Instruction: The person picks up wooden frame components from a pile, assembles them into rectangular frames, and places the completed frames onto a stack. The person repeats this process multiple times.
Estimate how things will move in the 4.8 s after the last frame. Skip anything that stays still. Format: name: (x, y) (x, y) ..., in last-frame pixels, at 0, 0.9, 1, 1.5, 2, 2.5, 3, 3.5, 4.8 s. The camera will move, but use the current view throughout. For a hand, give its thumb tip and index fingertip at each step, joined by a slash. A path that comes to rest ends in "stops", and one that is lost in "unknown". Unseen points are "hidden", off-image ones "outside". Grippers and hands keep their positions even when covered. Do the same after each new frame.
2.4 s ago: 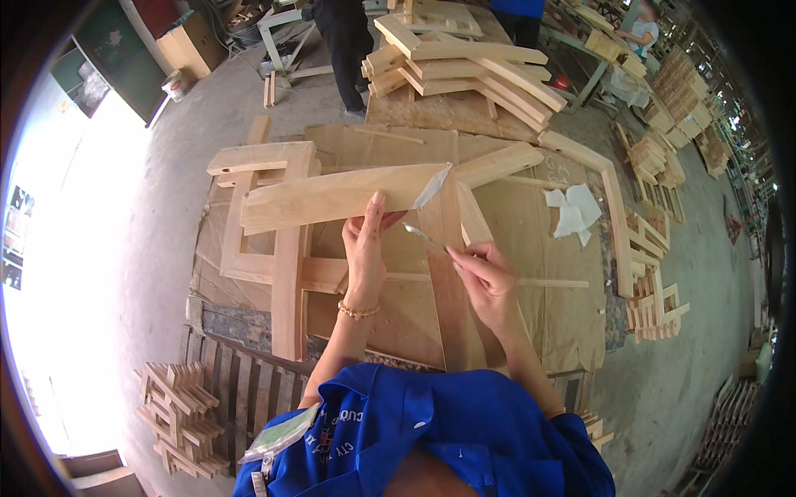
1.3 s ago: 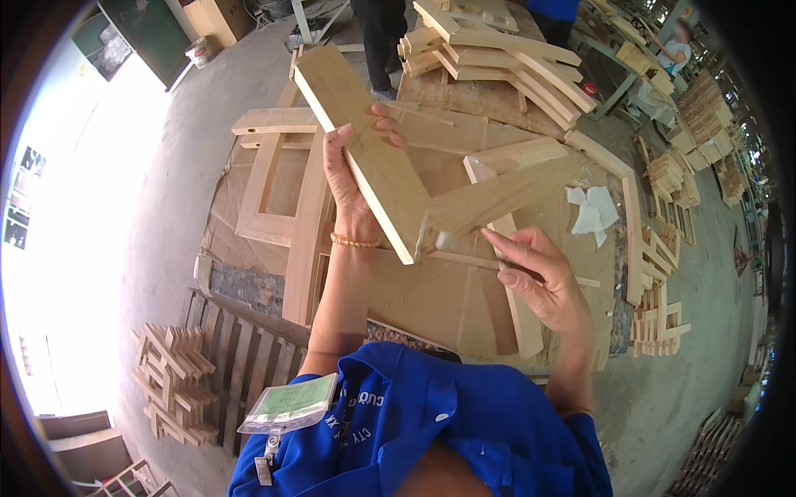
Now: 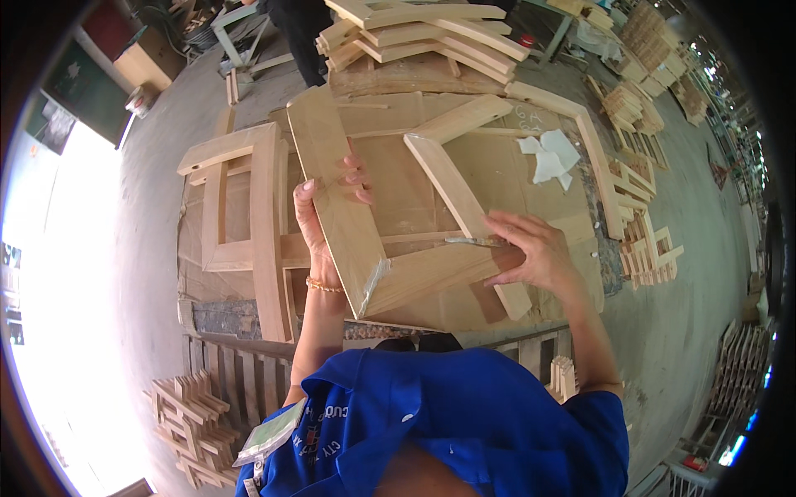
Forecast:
L-shaped wooden frame piece: (417, 273) (515, 200) (517, 199) (493, 194) (560, 300) (541, 434) (563, 416) (598, 389) (594, 390)
small glue brush: (470, 241) (548, 131) (535, 131) hidden hidden hidden (546, 455) (591, 410) (491, 430)
left hand: (310, 184)/(345, 142) (354, 215)/(371, 206) (376, 250)/(386, 244) (360, 244)/(377, 239) (447, 225)/(454, 221) (584, 299)/(583, 294) (543, 341)/(538, 339) (436, 341)/(427, 342) (451, 350)/(449, 359)
right hand: (492, 280)/(489, 220) (528, 146)/(523, 160) (520, 145)/(517, 160) (505, 140)/(497, 137) (607, 281)/(595, 272) (582, 431)/(586, 426) (540, 460)/(538, 453) (587, 405)/(584, 408) (492, 428)/(482, 426)

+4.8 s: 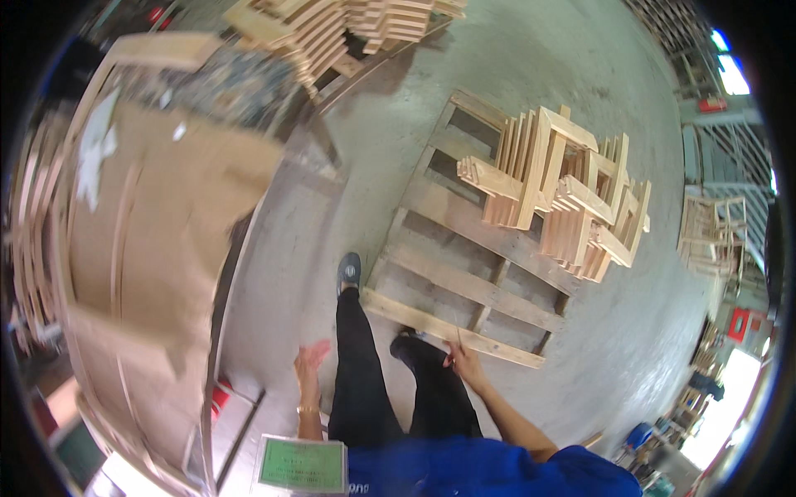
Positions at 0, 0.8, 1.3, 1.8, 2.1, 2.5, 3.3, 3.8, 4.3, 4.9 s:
L-shaped wooden frame piece: (124, 342) (124, 342) (124, 342) (95, 345) (101, 364) (228, 217) (584, 178) (592, 171) (577, 169) (575, 169)
small glue brush: (459, 339) (465, 337) (350, 305) (140, 358) (249, 351) (538, 282) (571, 253) hidden hidden hidden
left hand: (302, 344)/(322, 342) (352, 392)/(354, 383) (346, 395)/(347, 387) (129, 385)/(131, 355) (108, 370)/(112, 333) (236, 355)/(233, 310) (411, 262)/(408, 245) (363, 334)/(360, 322) (372, 342)/(372, 328) (380, 341)/(379, 328)
right hand: (454, 341)/(447, 342) (455, 353)/(452, 346) (331, 344)/(330, 324) (174, 379)/(168, 343) (227, 406)/(211, 371) (544, 286)/(563, 261) (556, 245)/(550, 241) (550, 182)/(545, 189) (528, 177)/(524, 186) (511, 193)/(523, 190)

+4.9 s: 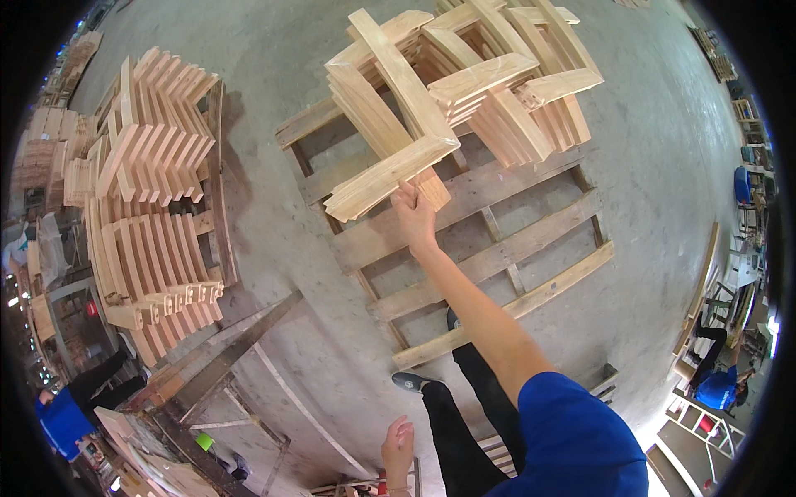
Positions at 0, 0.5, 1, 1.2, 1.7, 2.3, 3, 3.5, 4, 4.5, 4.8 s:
small glue brush: hidden (360, 194) (360, 197) (364, 229) (312, 314) (234, 464) (164, 490) outside outside outside hidden
left hand: (412, 428)/(405, 416) (420, 431)/(413, 420) (427, 433)/(421, 424) (429, 433)/(430, 429) outside outside outside outside outside outside outside
right hand: (391, 194)/(401, 172) (380, 196)/(360, 168) (381, 200)/(363, 175) (389, 238)/(388, 230) (467, 413)/(467, 408) (249, 471)/(250, 454) (162, 493)/(165, 485) outside outside outside outside

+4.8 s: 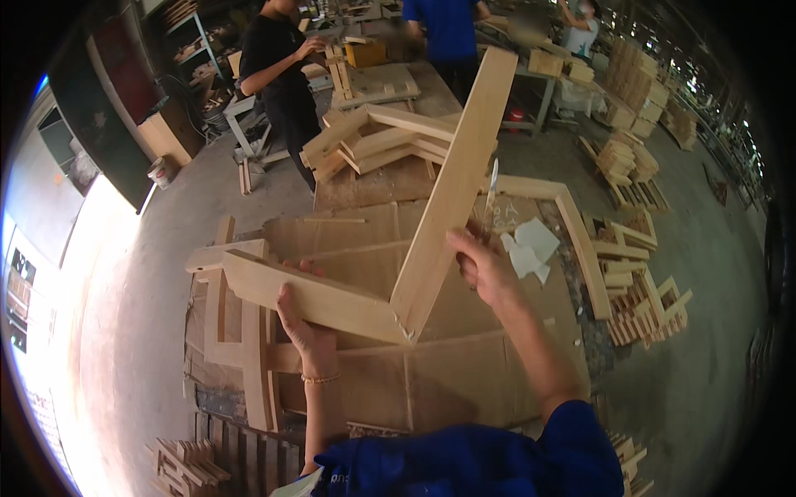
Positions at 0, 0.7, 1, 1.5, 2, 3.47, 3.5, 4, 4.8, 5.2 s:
L-shaped wooden frame piece: (433, 248) (399, 296) (392, 307) (404, 309) (456, 309) (332, 341) (334, 341) (336, 346) (368, 352) (375, 327)
small glue brush: (491, 193) (375, 341) (394, 386) (393, 392) (608, 224) (406, 411) (412, 400) (488, 376) (497, 335) (500, 319)
left hand: (279, 288)/(289, 264) (233, 308)/(259, 278) (234, 313)/(259, 286) (241, 313)/(267, 287) (308, 285)/(326, 267) (280, 286)/(294, 260) (281, 286)/(295, 260) (268, 289)/(290, 258) (285, 304)/(319, 256) (325, 338)/(335, 317)
right hand: (453, 232)/(448, 221) (437, 355)/(405, 350) (444, 391)/(417, 387) (445, 384)/(422, 373) (558, 256)/(510, 214) (453, 424)/(429, 413) (455, 418)/(432, 406) (495, 411)/(485, 393) (503, 367)/(481, 369) (494, 312)/(479, 313)

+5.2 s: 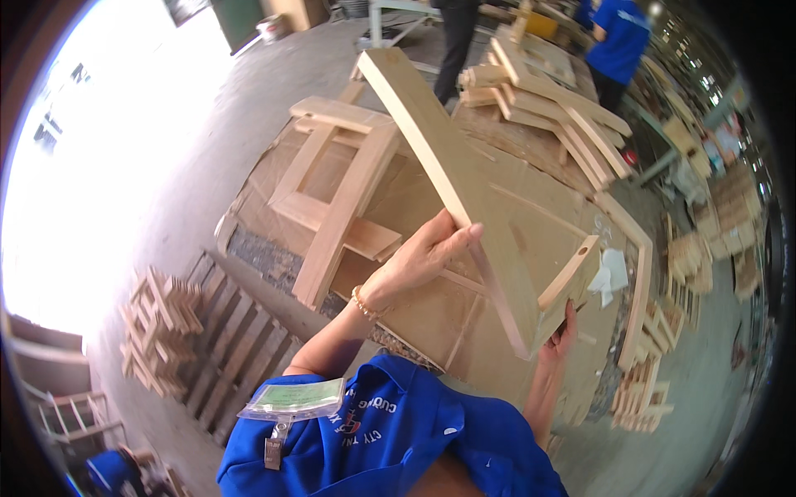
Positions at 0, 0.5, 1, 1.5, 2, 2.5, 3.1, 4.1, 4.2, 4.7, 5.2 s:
L-shaped wooden frame piece: (491, 255) (392, 254) (275, 200) (304, 158) stops
L-shaped wooden frame piece: (556, 94) (556, 94) (556, 94) (556, 94) (556, 94) (558, 93) (618, 233) (628, 276) (629, 237) (595, 247) (585, 250)
small glue brush: (576, 311) (528, 301) (463, 288) (582, 307) (603, 168) (585, 101) (657, 246) (713, 382) (699, 369) (553, 233) (554, 297)
left hand: (477, 236)/(482, 224) (356, 280)/(343, 258) (294, 161)/(289, 161) (319, 130)/(301, 126) (434, 219)/(434, 214) (418, 262)/(419, 249) (511, 267)/(512, 268) (557, 289)/(568, 260) (560, 287)/(559, 265) (530, 273)/(531, 267) (508, 267)/(512, 265)
right hand: (573, 302)/(563, 295) (515, 228)/(513, 236) (457, 304)/(454, 287) (565, 325)/(560, 319) (583, 166)/(569, 171) (565, 89)/(562, 102) (630, 235)/(627, 239) (683, 369)/(672, 320) (680, 376)/(671, 318) (577, 282)/(576, 259) (566, 329)/(570, 312)

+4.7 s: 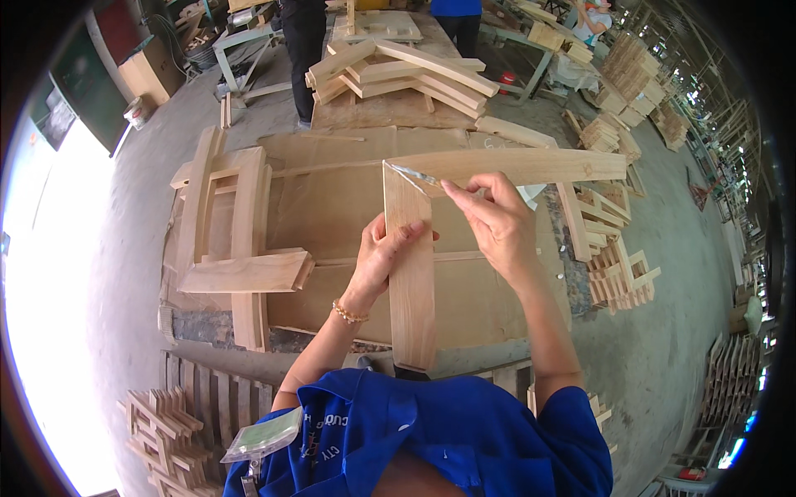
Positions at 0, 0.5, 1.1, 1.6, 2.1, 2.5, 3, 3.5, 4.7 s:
L-shaped wooden frame piece: (460, 165) (458, 175) (504, 221) (543, 289) (530, 247) (489, 240) (432, 288) (433, 208) (431, 202)
small glue brush: (418, 175) (460, 231) (593, 252) (624, 228) (615, 215) (606, 203) (496, 263) (464, 222) hidden
left hand: (418, 222)/(421, 217) (398, 228)/(405, 224) (429, 237)/(437, 237) (465, 304)/(500, 281) (407, 231)/(391, 197) (365, 199)/(381, 191) (372, 176)/(378, 171) (394, 194)/(396, 175) (378, 205)/(390, 210)
right hand: (468, 207)/(451, 186) (489, 255)/(482, 238) (590, 267)/(592, 256) (604, 241)/(584, 251) (585, 220)/(576, 220) (586, 212)/(578, 207) (498, 278)/(489, 271) (461, 232)/(463, 236) (493, 80)/(482, 84)

